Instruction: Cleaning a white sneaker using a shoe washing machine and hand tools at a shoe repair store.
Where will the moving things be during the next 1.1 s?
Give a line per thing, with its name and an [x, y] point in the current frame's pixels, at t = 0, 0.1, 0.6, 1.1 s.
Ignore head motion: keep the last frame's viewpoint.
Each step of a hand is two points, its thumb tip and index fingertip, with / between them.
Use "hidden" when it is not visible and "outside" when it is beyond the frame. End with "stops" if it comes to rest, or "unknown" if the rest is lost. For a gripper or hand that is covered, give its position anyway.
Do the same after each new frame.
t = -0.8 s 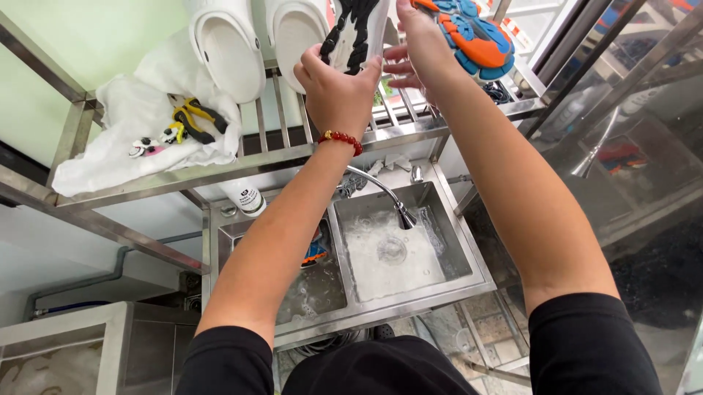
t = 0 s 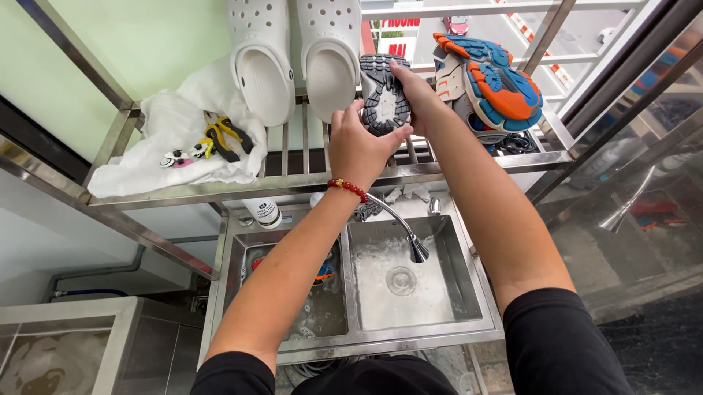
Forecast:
white sneaker with black sole: [384, 95] [384, 101] [392, 117] [392, 117]
left hand: [411, 133]/[360, 101] [407, 134]/[356, 103] [327, 205]/[323, 199] [246, 384]/[235, 377]
right hand: [390, 63]/[374, 78] [389, 63]/[375, 79] [418, 189]/[418, 173] [314, 313]/[310, 289]

